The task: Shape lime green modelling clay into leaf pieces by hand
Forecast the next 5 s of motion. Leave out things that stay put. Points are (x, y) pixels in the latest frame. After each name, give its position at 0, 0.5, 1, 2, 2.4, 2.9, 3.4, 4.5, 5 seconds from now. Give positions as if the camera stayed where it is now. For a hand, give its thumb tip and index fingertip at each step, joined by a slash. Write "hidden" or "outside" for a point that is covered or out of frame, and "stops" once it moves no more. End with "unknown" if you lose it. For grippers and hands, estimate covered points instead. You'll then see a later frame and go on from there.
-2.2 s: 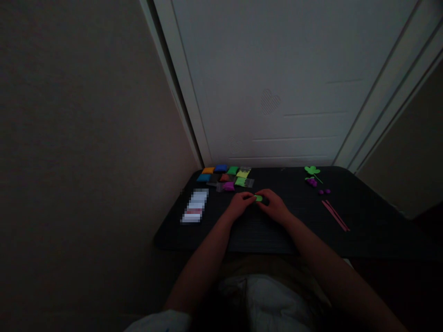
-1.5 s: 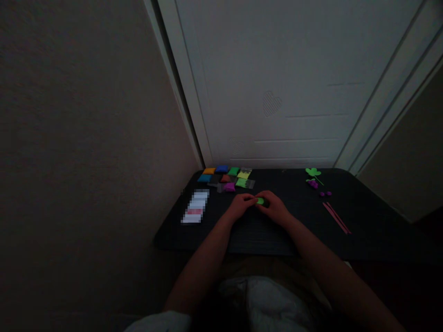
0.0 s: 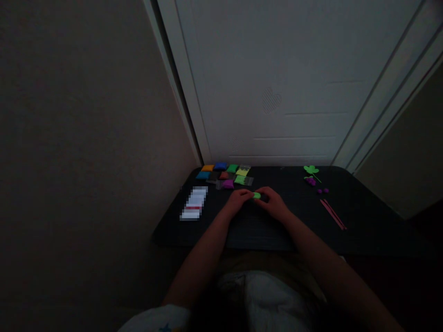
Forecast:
left hand: (253, 195)/(255, 196) (253, 194)/(254, 195) (254, 195)/(255, 195) (253, 193)/(253, 194) (253, 192)/(253, 193) (253, 193)/(253, 193) (253, 193)/(253, 194) (245, 189)/(246, 188) (248, 188)/(252, 179)
right hand: (257, 200)/(255, 193) (258, 200)/(256, 192) (258, 199)/(257, 191) (260, 197)/(259, 190) (260, 197)/(259, 190) (259, 198)/(258, 190) (259, 198)/(258, 191) (263, 201)/(263, 197) (265, 197)/(265, 190)

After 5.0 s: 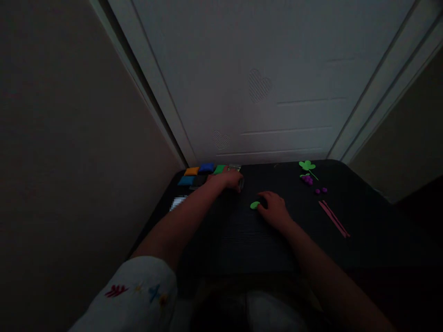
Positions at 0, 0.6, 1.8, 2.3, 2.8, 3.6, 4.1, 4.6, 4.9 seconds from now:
clear packet of lime green clay: (239, 184) (241, 185) (243, 202) (243, 206) (243, 209) (244, 211) (238, 216) stops
left hand: (240, 193)/(243, 180) (243, 196)/(247, 182) (246, 212)/(242, 193) (242, 213)/(243, 197) (242, 215)/(244, 199) (242, 216)/(246, 200) (239, 211)/(238, 211) (240, 214)/(239, 214) (244, 218)/(241, 214)
right hand: (259, 204)/(258, 194) (258, 197)/(254, 190) (258, 201)/(252, 202) (257, 205)/(248, 202) (253, 211)/(249, 204) (252, 213)/(247, 205) (244, 220)/(239, 213) stops

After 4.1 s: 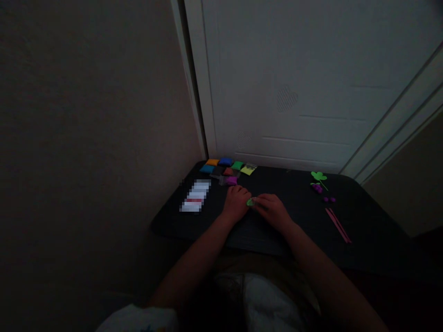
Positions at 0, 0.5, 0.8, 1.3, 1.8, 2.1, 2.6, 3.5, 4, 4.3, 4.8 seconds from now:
small lime green clay lump: hidden hidden hidden hidden hidden hidden hidden (270, 193) (265, 201) (265, 203) (263, 205)
right hand: (255, 207)/(252, 201) (257, 207)/(254, 198) (257, 209)/(253, 200) (252, 210)/(251, 207) (257, 207)/(255, 202) (253, 210)/(252, 207) (260, 201)/(257, 198) (271, 192)/(267, 186) (260, 204)/(256, 200) (259, 204)/(254, 200) (257, 207)/(256, 206)

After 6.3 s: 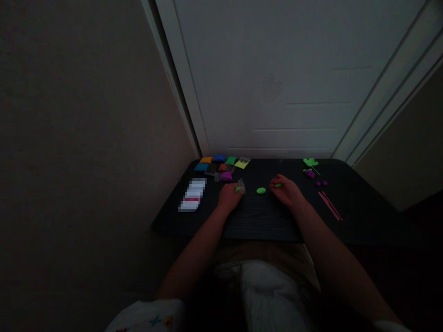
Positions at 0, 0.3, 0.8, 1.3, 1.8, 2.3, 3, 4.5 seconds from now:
clear packet of lime green clay: (239, 188) (239, 188) (239, 188) (240, 187) (239, 188) (239, 186) (245, 175) (240, 176)
small lime green clay lump: (278, 185) (282, 185) (274, 181) (273, 185) (271, 186) (268, 190) hidden hidden
left hand: (241, 190)/(240, 191) (241, 189)/(240, 191) (242, 189)/(240, 190) (242, 190)/(241, 190) (243, 189)/(241, 191) (242, 189)/(240, 191) (244, 177)/(244, 169) (255, 191)/(253, 187)
right hand: (275, 182)/(279, 176) (279, 173)/(278, 178) (277, 176)/(277, 177) (275, 185)/(277, 177) (272, 186)/(273, 181) (267, 193)/(267, 190) (259, 191)/(253, 184) (258, 188)/(257, 187)

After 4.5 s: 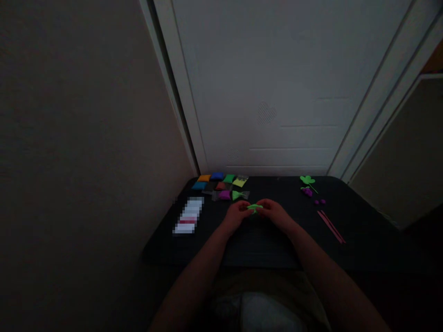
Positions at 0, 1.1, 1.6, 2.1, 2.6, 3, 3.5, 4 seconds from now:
lime green clay piece: (255, 207) (255, 206) (258, 201) (255, 205) (263, 196) (255, 205) (261, 197) (252, 206)
left hand: (254, 211)/(252, 207) (256, 214)/(256, 205) (248, 204)/(247, 202) (252, 208)/(252, 204) (248, 205)/(247, 202) (253, 206)/(254, 203) (248, 205)/(248, 201) (249, 205)/(249, 201)
right hand: (257, 209)/(256, 207) (256, 210)/(257, 203) (272, 196)/(272, 195) (260, 206)/(259, 203) (279, 192)/(280, 189) (258, 204)/(258, 201) (279, 192)/(280, 188) (258, 205)/(259, 201)

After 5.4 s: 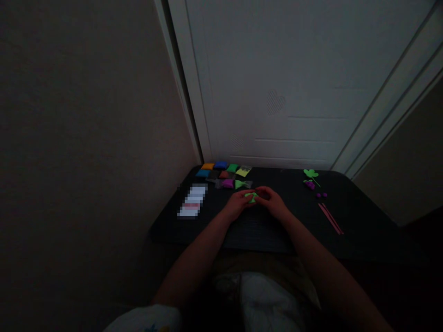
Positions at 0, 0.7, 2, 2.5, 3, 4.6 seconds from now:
left hand: (253, 196)/(255, 191) (247, 189)/(252, 191) (251, 184)/(265, 181) (239, 188)/(260, 182) (243, 200)/(255, 191) unknown
right hand: (257, 199)/(257, 190) (252, 201)/(250, 199) (241, 212)/(239, 187) (241, 206)/(239, 182) (235, 217)/(234, 189) unknown

